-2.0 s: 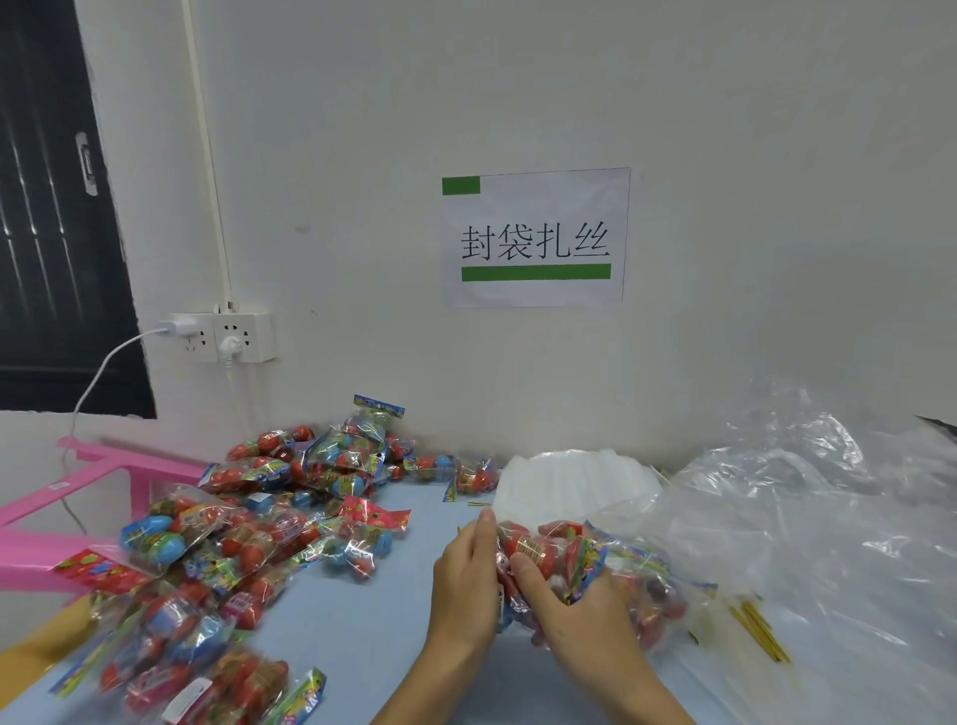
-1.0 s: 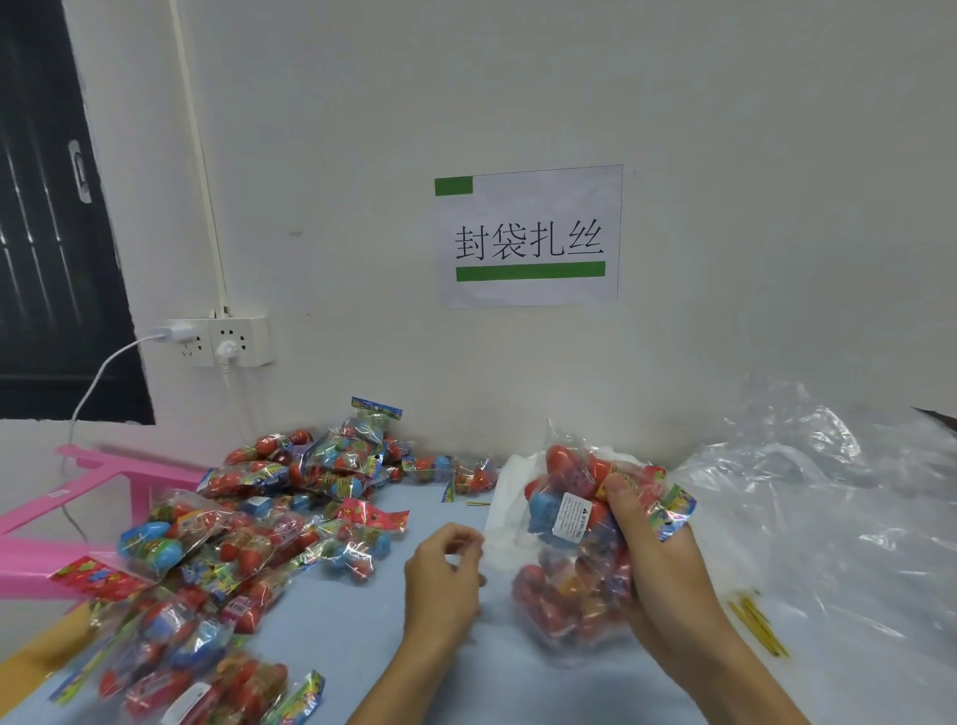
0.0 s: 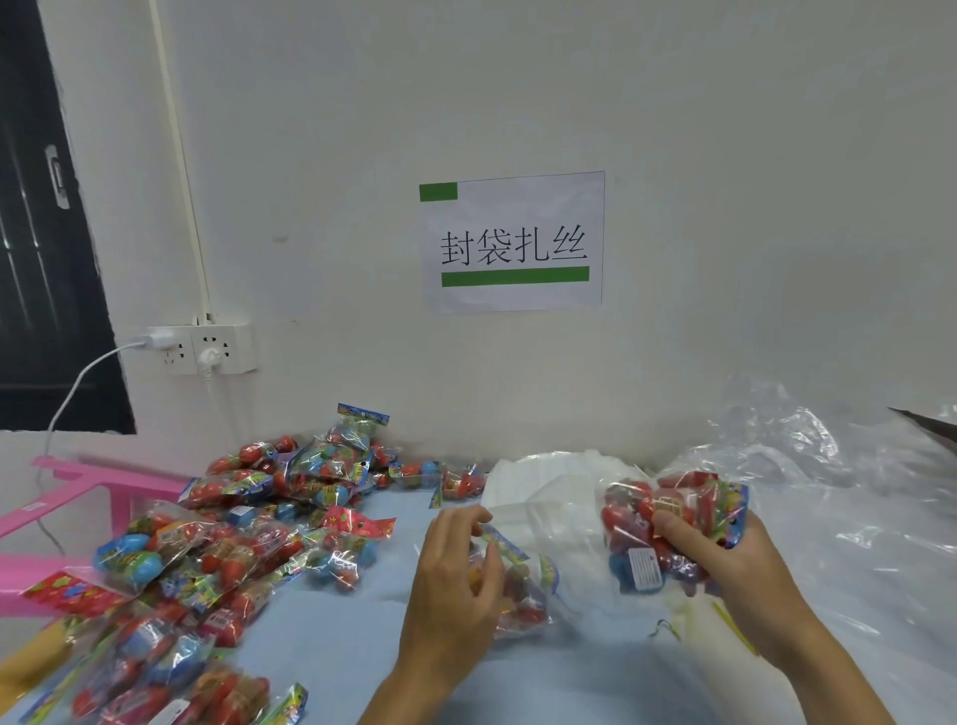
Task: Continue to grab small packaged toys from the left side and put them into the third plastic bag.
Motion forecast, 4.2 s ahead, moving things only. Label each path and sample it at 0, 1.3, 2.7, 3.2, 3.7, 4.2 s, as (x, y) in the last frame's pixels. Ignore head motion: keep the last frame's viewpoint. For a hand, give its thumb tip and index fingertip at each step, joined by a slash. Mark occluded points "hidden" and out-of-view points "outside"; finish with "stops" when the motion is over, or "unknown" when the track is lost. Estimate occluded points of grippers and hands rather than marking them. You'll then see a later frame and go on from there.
bunch of packaged red and blue toys: (670, 526) (584, 540) (574, 553) (567, 568) (580, 565) (580, 566)
clear plastic bag of toys: (511, 580) (468, 580) (522, 582) (550, 584) (576, 587) (577, 588)
left hand: (491, 540)/(500, 523) (547, 506)/(556, 508) (449, 520)/(471, 521) (521, 517)/(531, 513) (562, 529)/(578, 528) (554, 519)/(571, 506)
right hand: (640, 523)/(649, 509) (550, 553)/(570, 506) (572, 512)/(553, 526) (558, 534)/(534, 534) (539, 553)/(529, 557) (550, 544)/(538, 551)

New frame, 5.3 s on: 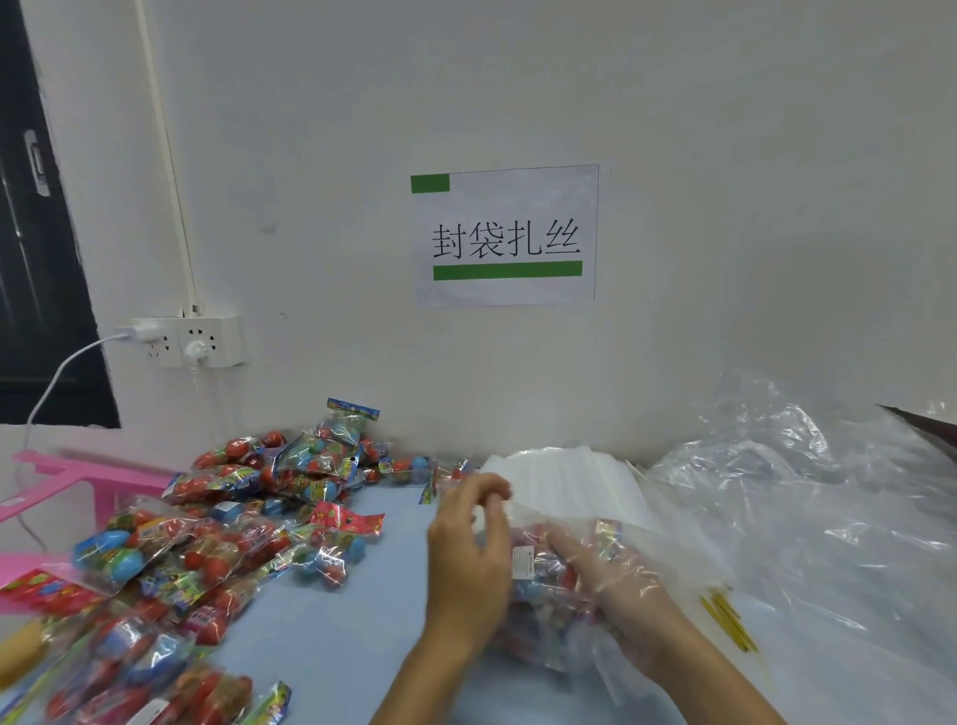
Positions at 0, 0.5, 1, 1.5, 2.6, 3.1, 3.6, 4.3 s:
bunch of packaged red and blue toys: (556, 568) (543, 584) (541, 585) (536, 579) (541, 580) stops
clear plastic bag of toys: (561, 598) (545, 602) (542, 597) (536, 594) (537, 590) stops
left hand: (494, 495)/(515, 493) (484, 627)/(491, 534) (479, 565)/(481, 517) (480, 527)/(487, 511) (486, 545)/(497, 513) (489, 543)/(498, 512) (491, 544)/(498, 513) (510, 558)/(507, 516)
right hand: (539, 536)/(532, 557) (529, 549)/(536, 571) (550, 622)/(557, 591) (533, 553)/(528, 565) (532, 542)/(572, 545) (543, 546)/(573, 556) (534, 544)/(536, 544) (544, 529)/(535, 523)

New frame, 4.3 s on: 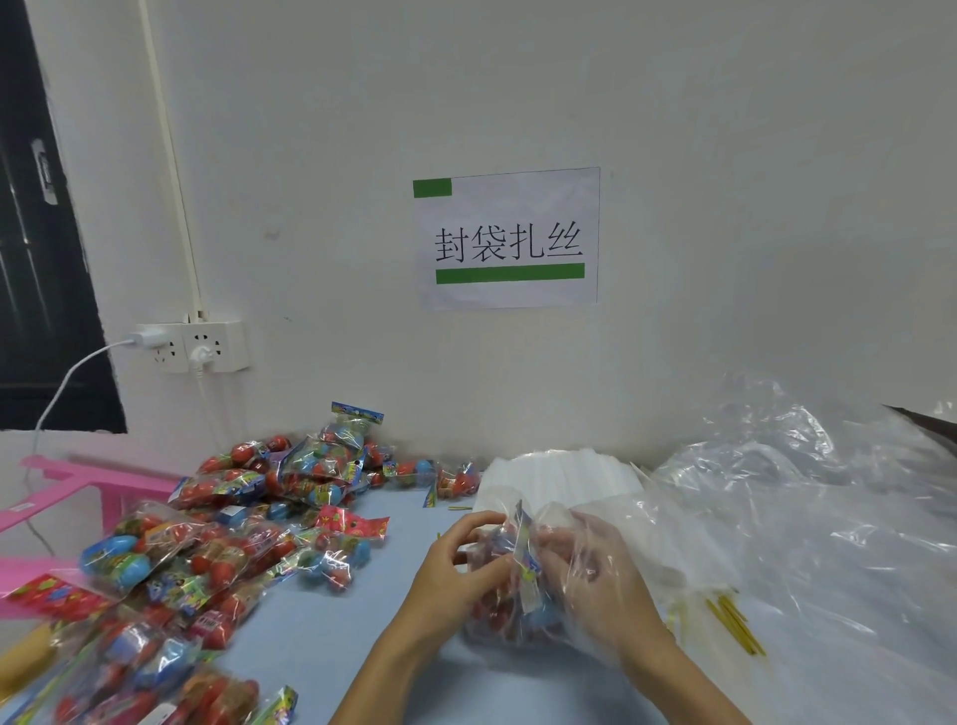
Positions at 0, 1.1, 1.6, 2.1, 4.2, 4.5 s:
bunch of packaged red and blue toys: (550, 580) (553, 581) (553, 588) (556, 589) hidden (591, 562)
clear plastic bag of toys: (541, 586) (547, 584) (547, 588) (541, 586) (545, 572) (569, 577)
left hand: (515, 561)/(511, 519) (529, 563)/(522, 519) (530, 570)/(529, 522) (485, 531)/(492, 541) (644, 550)/(649, 554) (590, 514)/(606, 497)
right hand: (548, 532)/(539, 526) (546, 553)/(543, 565) (547, 558)/(546, 566) (577, 555)/(570, 576) unknown

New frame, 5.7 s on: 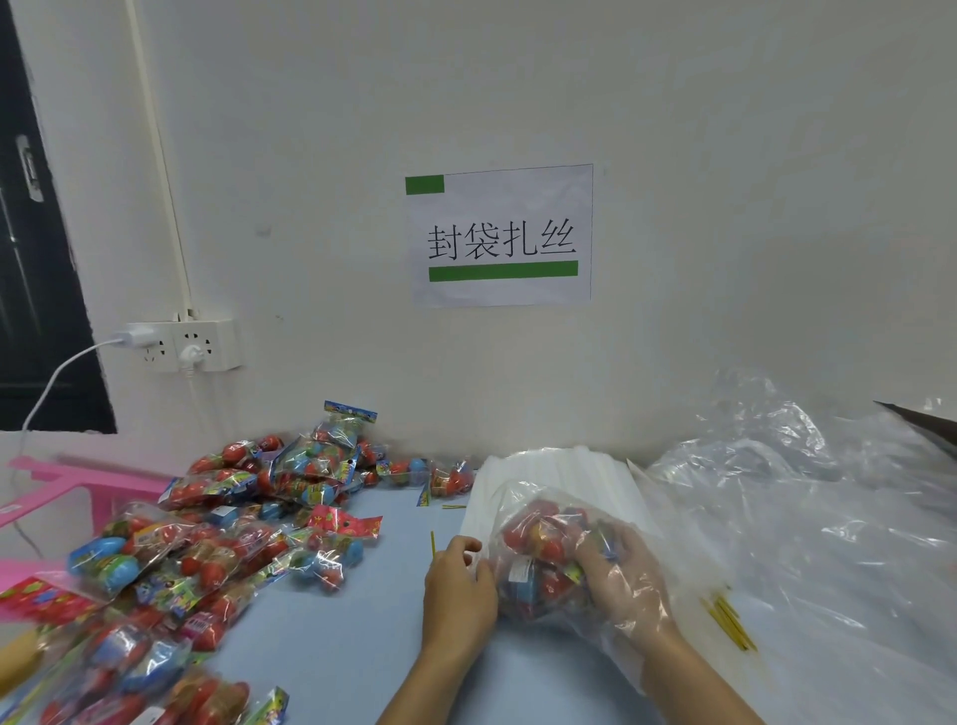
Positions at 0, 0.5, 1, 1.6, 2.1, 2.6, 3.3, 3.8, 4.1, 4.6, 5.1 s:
bunch of packaged red and blue toys: (550, 565) (541, 568) (540, 577) (554, 578) (535, 579) (537, 573) (539, 571) (533, 595) (541, 592) (552, 610) hidden
clear plastic bag of toys: (559, 568) (553, 571) (552, 577) (560, 578) (544, 571) (543, 562) (542, 561) (527, 565) (538, 565) (549, 577) (550, 575)
left hand: (478, 547)/(481, 539) (465, 537)/(478, 528) (462, 536)/(478, 530) (520, 526)/(526, 501) (488, 530)/(498, 523) (464, 531)/(473, 528) (503, 536)/(523, 527) (463, 498)/(481, 508) (466, 497)/(482, 512) (486, 520)/(506, 515) (501, 517)/(512, 516)
right hand: (561, 524)/(575, 526) (597, 535)/(605, 513) (590, 560)/(592, 530) (573, 570)/(586, 541) (626, 529)/(603, 514) (640, 593)/(610, 571) (572, 545)/(566, 558) (598, 512)/(591, 528) (613, 505)/(605, 519) (626, 509)/(619, 517) (642, 413)/(608, 392)

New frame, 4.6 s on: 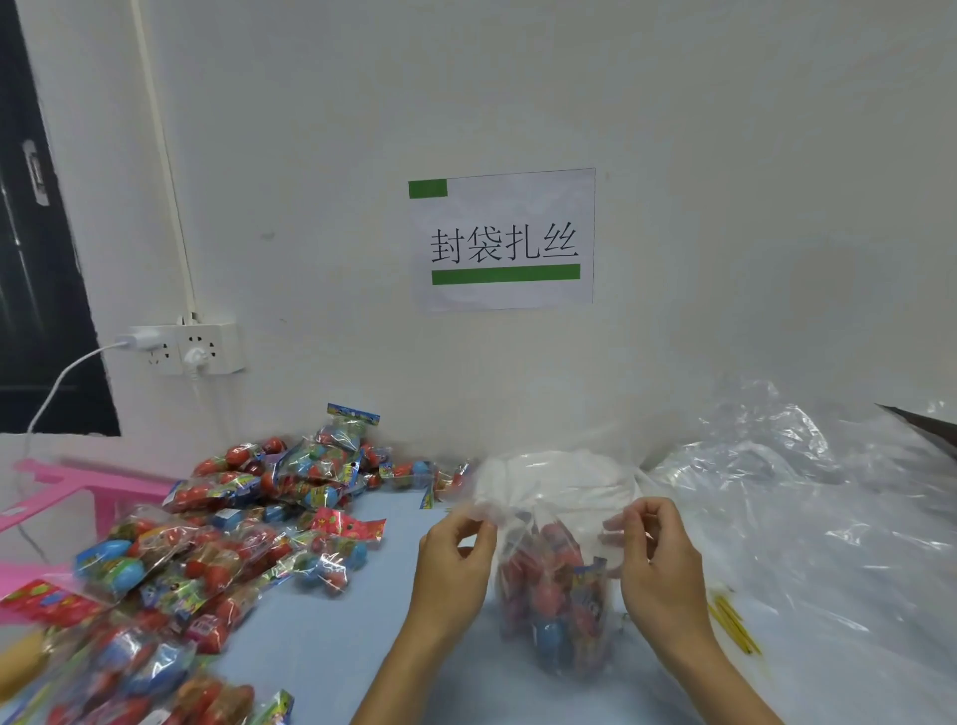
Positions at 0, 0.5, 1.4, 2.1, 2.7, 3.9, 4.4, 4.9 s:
left hand: (490, 523)/(511, 517) (505, 520)/(516, 519) (498, 516)/(512, 516) (557, 668)/(532, 519) (567, 615)/(542, 534) (556, 634)/(538, 522) stops
right hand: (630, 511)/(623, 520) (646, 416)/(613, 395) (545, 470)/(552, 486) (561, 507)/(568, 520) (554, 501)/(578, 511) (581, 537)/(557, 535) (565, 498)/(587, 516) (558, 497)/(560, 486)

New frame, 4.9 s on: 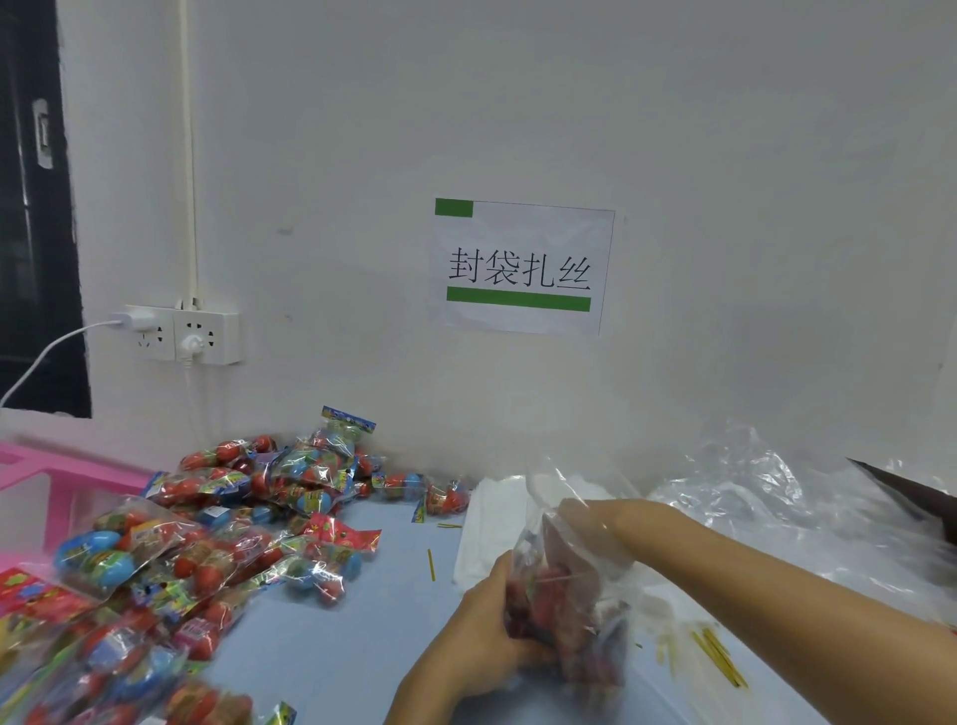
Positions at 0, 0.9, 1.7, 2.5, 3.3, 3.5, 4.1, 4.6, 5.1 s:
clear plastic bag of toys: (570, 598) (564, 607) (559, 586) (575, 587) (573, 606) (576, 608) (605, 613) (605, 612) (571, 615)
left hand: (569, 653)/(544, 544) (541, 579)/(533, 539) (556, 582)/(526, 537) (541, 552)/(505, 529) (580, 619)/(543, 536) (572, 608)/(564, 548) (591, 612)/(601, 574) (597, 616)/(597, 543) (608, 592)/(593, 550)
right hand: (572, 522)/(569, 511) (573, 395)/(522, 411) (571, 573)/(574, 549) (620, 537)/(595, 535) (563, 623)/(565, 565) (569, 656)/(547, 578) (558, 625)/(559, 611) (559, 557)/(552, 568) (540, 645)/(556, 603)

